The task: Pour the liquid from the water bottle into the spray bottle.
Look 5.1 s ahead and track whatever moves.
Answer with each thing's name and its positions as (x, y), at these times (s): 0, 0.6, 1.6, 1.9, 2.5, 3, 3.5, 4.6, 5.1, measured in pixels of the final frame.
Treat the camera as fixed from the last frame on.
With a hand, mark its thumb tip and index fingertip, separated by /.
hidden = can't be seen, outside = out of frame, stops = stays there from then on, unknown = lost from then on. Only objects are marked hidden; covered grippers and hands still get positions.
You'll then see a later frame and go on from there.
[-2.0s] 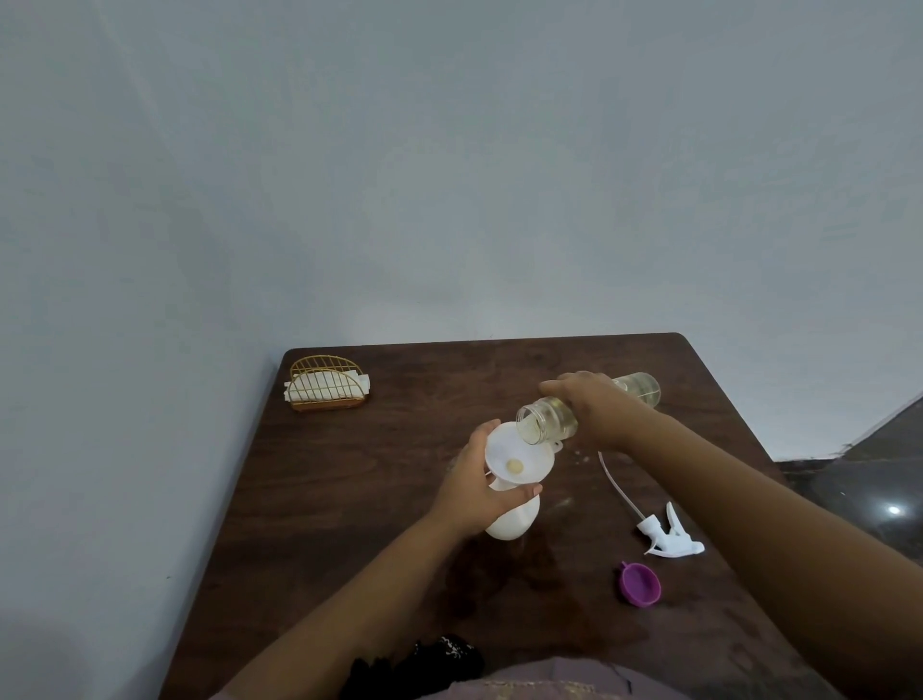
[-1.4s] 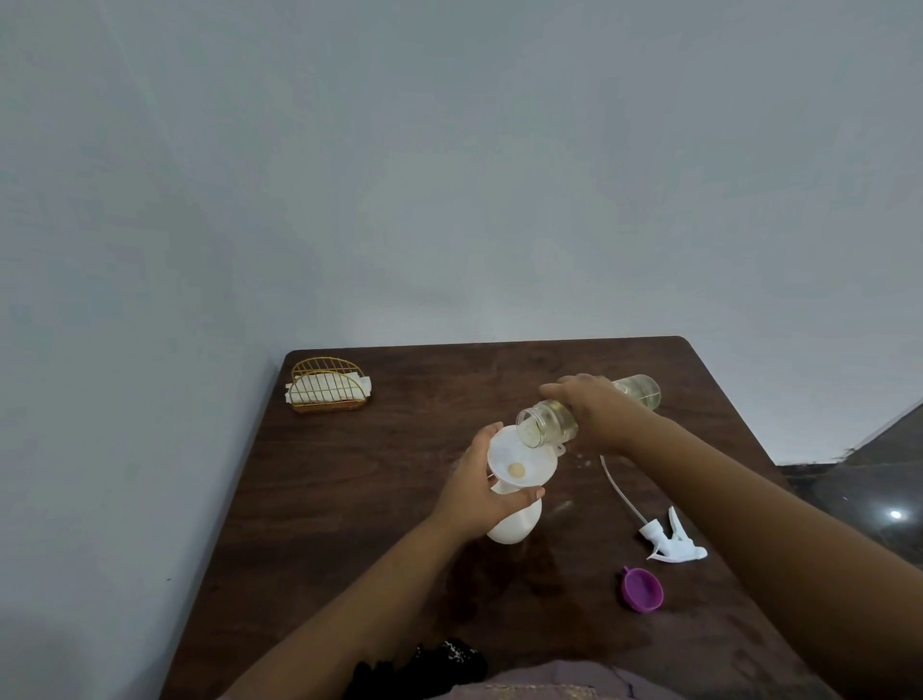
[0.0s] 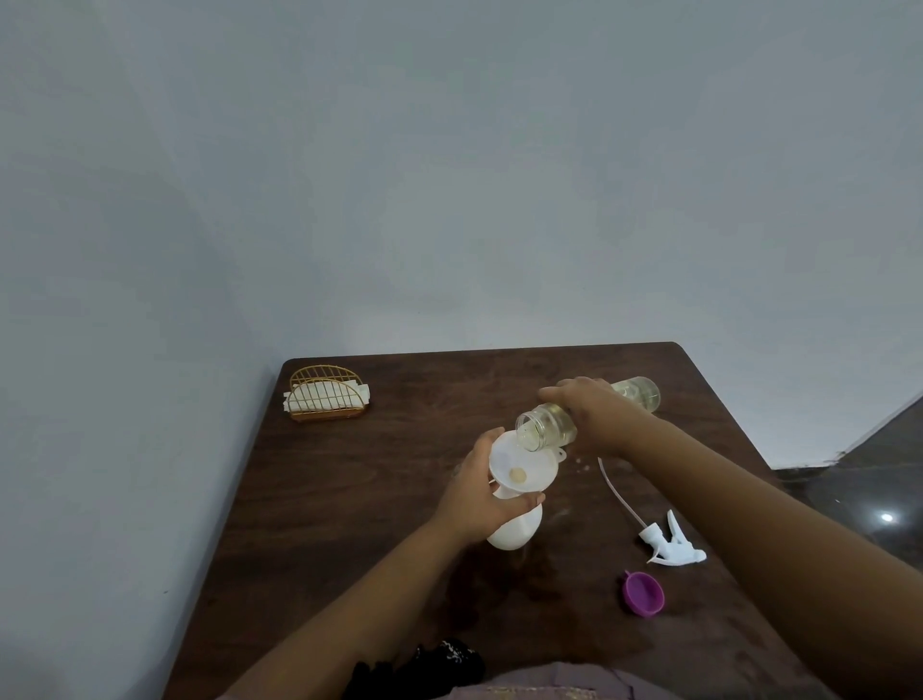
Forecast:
clear plastic water bottle: (590, 413) (594, 415) (594, 415) (595, 416) (598, 416) (597, 420) (602, 425) (611, 443) (620, 445)
right hand: (558, 447)/(542, 410) (562, 448)/(550, 416) (561, 446)/(548, 414) (562, 443)/(550, 415) (564, 442)/(553, 417) (565, 451)/(548, 416) (568, 450)/(559, 414) (559, 456)/(569, 419) (563, 455)/(549, 408)

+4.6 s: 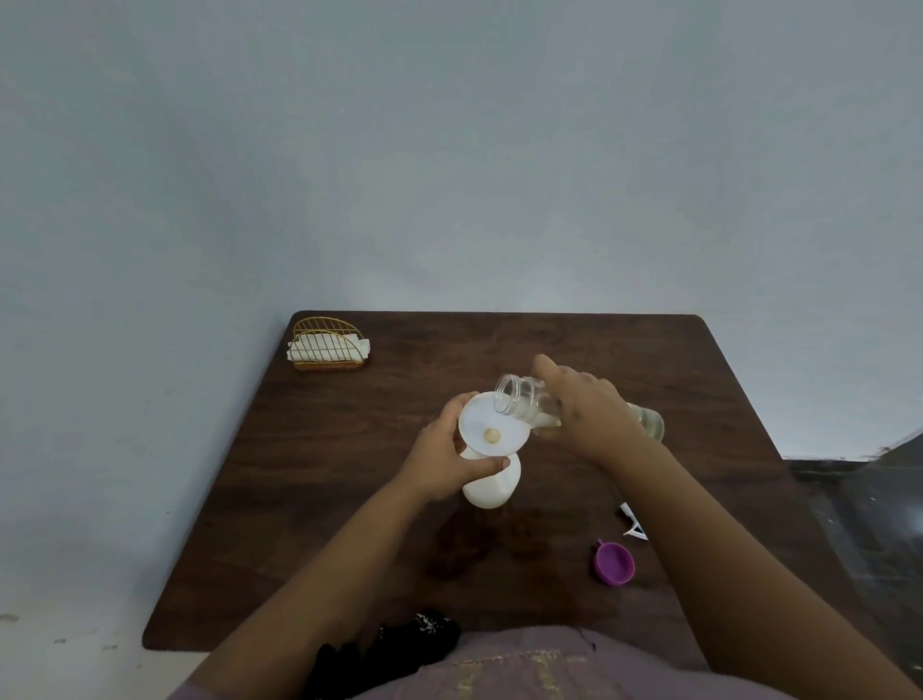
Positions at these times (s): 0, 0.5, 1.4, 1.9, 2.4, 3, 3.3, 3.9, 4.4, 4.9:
right hand: (529, 419)/(542, 382) (534, 418)/(524, 370) (541, 414)/(523, 373) (543, 413)/(525, 370) stops

